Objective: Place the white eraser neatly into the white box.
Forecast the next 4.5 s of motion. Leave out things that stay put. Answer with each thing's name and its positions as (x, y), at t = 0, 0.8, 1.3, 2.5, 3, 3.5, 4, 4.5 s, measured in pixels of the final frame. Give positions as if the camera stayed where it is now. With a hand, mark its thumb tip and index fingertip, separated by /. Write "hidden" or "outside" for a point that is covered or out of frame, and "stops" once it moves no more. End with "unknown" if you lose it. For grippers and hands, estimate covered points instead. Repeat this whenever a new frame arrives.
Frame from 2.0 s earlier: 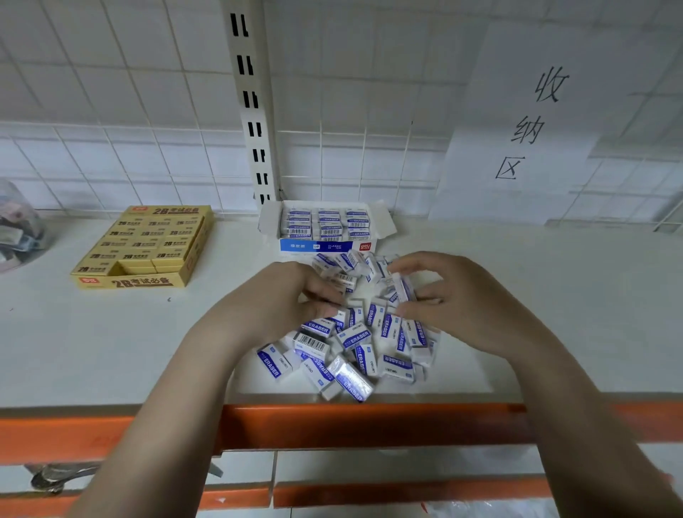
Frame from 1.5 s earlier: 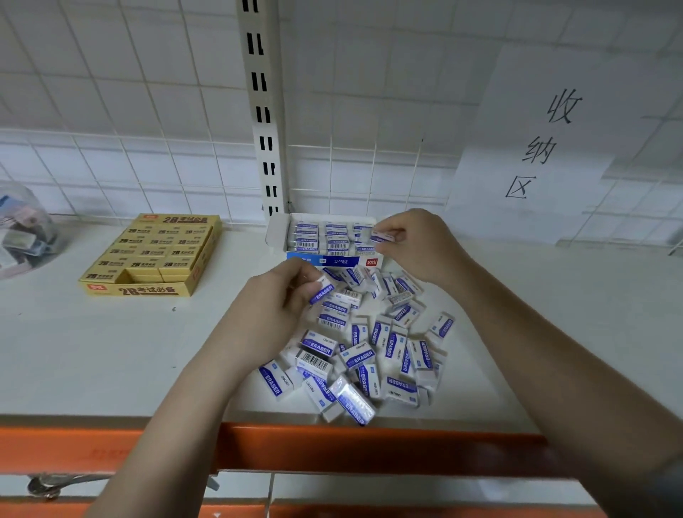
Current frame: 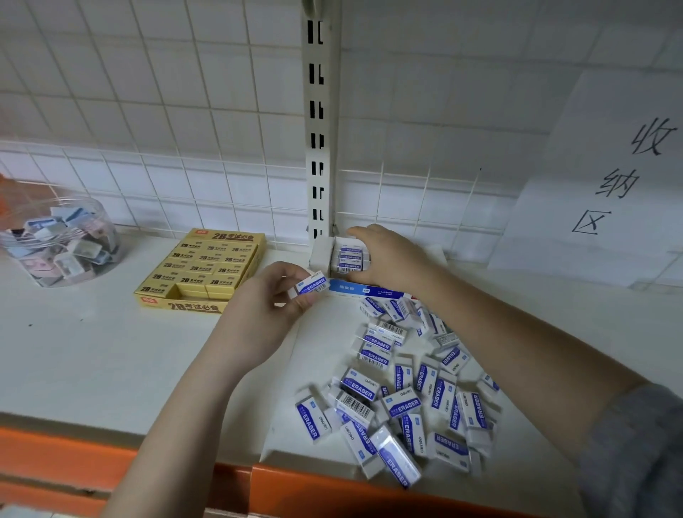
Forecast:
white eraser with blue sleeve: (311, 284) (358, 261) (354, 270) (349, 277) hidden hidden hidden hidden
white eraser with blue sleeve: (388, 331) (388, 331) (395, 326) (428, 300) (363, 266) hidden hidden hidden
white eraser with blue sleeve: (360, 383) (360, 383) (360, 383) (352, 381) (319, 332) (301, 318) (334, 264) (388, 276)
left hand: (317, 289)/(313, 281) (351, 272)/(348, 268) (341, 270)/(340, 268) (347, 384)/(374, 371) (314, 330)/(324, 311) (302, 330)/(303, 305) (328, 263)/(329, 247) (386, 279)/(383, 267)
right hand: (342, 275)/(344, 227) (405, 341)/(403, 312) (395, 323)/(396, 321) (424, 310)/(426, 283) (365, 270)/(367, 256) (357, 272)/(361, 265) (405, 289)/(402, 283) (421, 377)/(421, 354)

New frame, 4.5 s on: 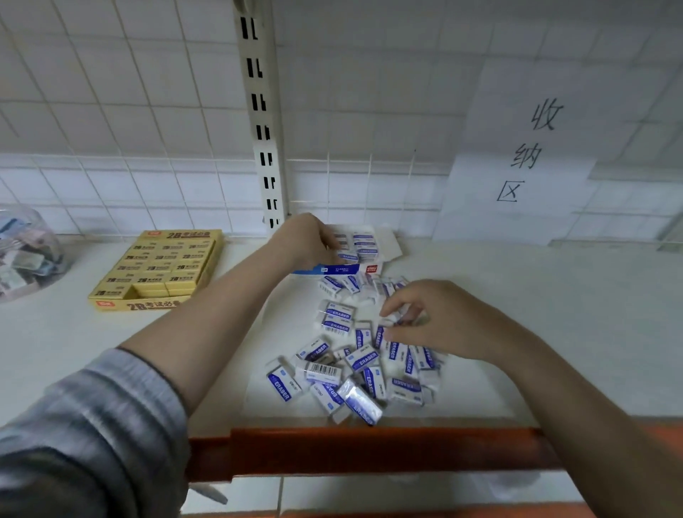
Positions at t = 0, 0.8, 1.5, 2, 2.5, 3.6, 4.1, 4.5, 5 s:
white eraser with blue sleeve: (397, 314) (414, 319) (414, 295) (375, 266) (345, 245) hidden hidden hidden hidden
white eraser with blue sleeve: (336, 325) (336, 325) (339, 323) (309, 303) (287, 294) (362, 237) (368, 243) hidden hidden
white eraser with blue sleeve: (362, 358) (362, 358) (362, 358) (362, 358) (362, 358) (360, 357) (392, 332) (428, 312) (418, 275)
left hand: (342, 258)/(339, 248) (344, 308)/(348, 304) (342, 325)/(342, 297) (308, 306)/(318, 284) (291, 298)/(300, 278) (355, 241)/(352, 233) (367, 257)/(361, 251) (364, 253)/(360, 255) (345, 252)/(347, 258)
right hand: (378, 335)/(377, 317) (409, 328)/(384, 310) (411, 274)/(400, 262) (379, 273)/(379, 265) (339, 252)/(326, 232) (360, 359)/(351, 332) (388, 342)/(397, 328) (425, 321)/(437, 316) (414, 282)/(424, 273)

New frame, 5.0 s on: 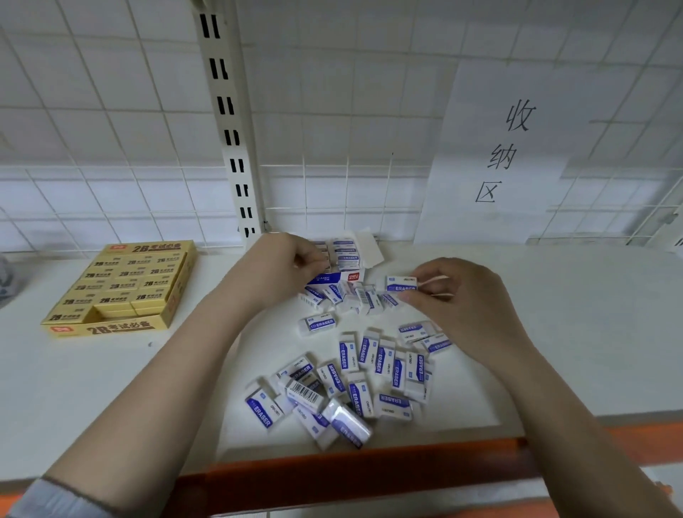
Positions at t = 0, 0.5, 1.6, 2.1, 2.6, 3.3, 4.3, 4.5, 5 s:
white eraser with blue sleeve: (401, 283) (358, 257) (348, 264) (348, 264) hidden hidden hidden hidden hidden
white eraser with blue sleeve: (319, 323) (317, 325) (268, 314) (268, 270) (300, 248) (287, 244) (286, 246) stops
white eraser with blue sleeve: hidden hidden (361, 297) (354, 292) (347, 259) (340, 238) hidden hidden hidden
white eraser with blue sleeve: hidden hidden hidden hidden (353, 316) (353, 316) (353, 316) (353, 316) (347, 289)
left hand: (325, 261)/(327, 267) (306, 329)/(307, 318) (263, 323)/(264, 309) (255, 273)/(261, 262) (289, 257)/(293, 242) (288, 275)/(311, 239) (283, 257)/(298, 239) (280, 242)/(291, 232) (288, 315)/(299, 316)
right hand: (397, 291)/(407, 281) (361, 261)/(368, 249) (350, 254)/(346, 255) (340, 296)/(352, 293) (327, 274)/(329, 255) (345, 230)/(343, 227) (301, 270)/(307, 273) (301, 269)/(305, 273) (328, 311)/(351, 304)

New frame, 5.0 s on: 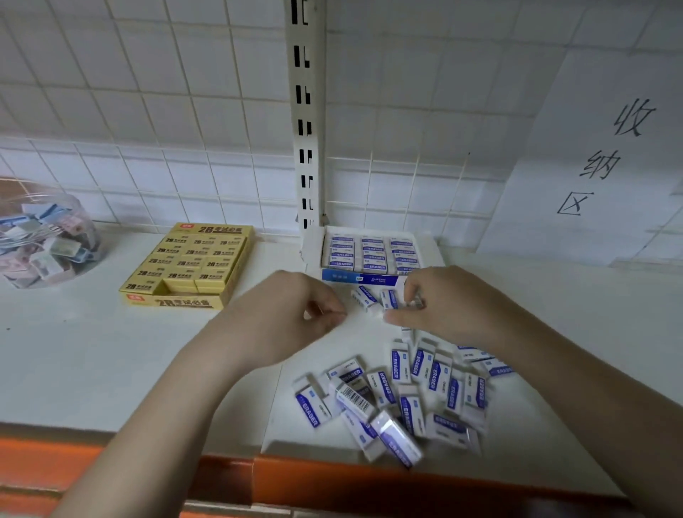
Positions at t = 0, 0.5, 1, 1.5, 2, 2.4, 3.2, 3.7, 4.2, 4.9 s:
white eraser with blue sleeve: (403, 294) (406, 264) (361, 258) hidden hidden hidden hidden hidden hidden hidden
white eraser with blue sleeve: (346, 372) (352, 370) (330, 357) (315, 297) (329, 250) (388, 255) (380, 263) (376, 267) (375, 272) hidden
white eraser with blue sleeve: (423, 360) (423, 360) (423, 360) (423, 360) (423, 360) (418, 354) (427, 354) (431, 352) (437, 282) (390, 249)
left hand: (343, 315)/(353, 317) (349, 371)/(371, 357) (321, 370)/(364, 353) (315, 308)/(333, 281) (329, 265)/(331, 244) (386, 262)/(401, 242) (383, 270)/(395, 274) (374, 264)/(382, 265) (363, 331)/(373, 327) (355, 409)/(379, 384)
right hand: (382, 316)/(406, 311) (400, 264)/(391, 248) (367, 259)/(358, 254) (348, 267)/(348, 268) (375, 276)/(375, 273) (396, 368)/(387, 347) (421, 364)/(392, 346) (408, 367)/(415, 349) (426, 252)/(430, 285) (385, 250)/(385, 239)

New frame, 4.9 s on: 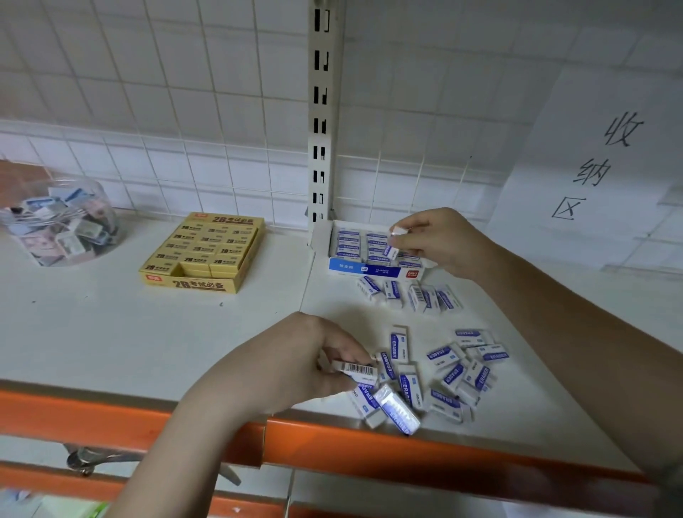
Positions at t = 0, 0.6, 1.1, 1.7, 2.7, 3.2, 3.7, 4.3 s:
white eraser with blue sleeve: (394, 244) (387, 259) hidden hidden hidden hidden hidden hidden
white eraser with blue sleeve: (357, 371) (351, 315) (324, 282) (338, 259) (413, 249) (402, 251) (392, 253) (382, 253)
left hand: (359, 381)/(382, 360) (353, 315)/(367, 304) (327, 294)/(328, 263) (340, 264)/(341, 255) (415, 265)/(403, 255) (398, 260)/(401, 259) (388, 253)/(395, 250) (381, 264)/(393, 247)
right hand: (389, 242)/(389, 233) (390, 254)/(388, 257) (367, 261)/(377, 260) (403, 266)/(403, 255) (442, 229)/(438, 236) (417, 257)/(420, 255) (419, 266)/(429, 264) (434, 270)/(446, 270)

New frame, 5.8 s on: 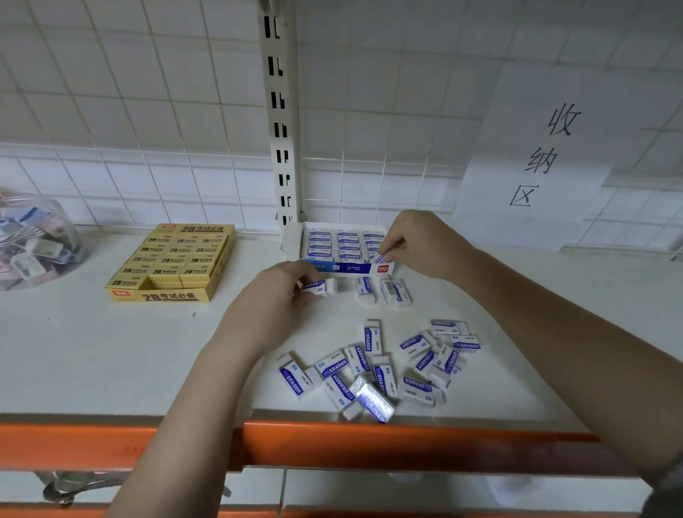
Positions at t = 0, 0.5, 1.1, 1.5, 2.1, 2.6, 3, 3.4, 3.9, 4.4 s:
white eraser with blue sleeve: (318, 286) (315, 286) (314, 259) (325, 226) (324, 234) (322, 229) stops
white eraser with blue sleeve: (372, 337) (372, 337) (372, 337) (372, 337) (372, 344) (375, 323) (391, 278) (379, 253) (376, 248) (349, 228)
white eraser with blue sleeve: (295, 376) (295, 376) (295, 376) (295, 376) (295, 376) (295, 376) (295, 376) (293, 372) (288, 353) (290, 301)
left hand: (307, 290)/(320, 280) (310, 292)/(320, 282) (313, 265)/(313, 252) (328, 205)/(316, 218) (321, 231)/(322, 223) (312, 219)/(318, 221) (327, 292)/(330, 296) (307, 397)/(330, 349) (286, 358)/(301, 347) (285, 304)/(292, 294)
right hand: (386, 250)/(378, 249) (382, 257)/(380, 252) (386, 248)/(385, 250) (368, 306)/(364, 304) (371, 339)/(360, 337) (356, 328)/(361, 314) (384, 275)/(380, 271) (370, 261)/(376, 246) (369, 250)/(371, 231) (348, 224)/(351, 216)

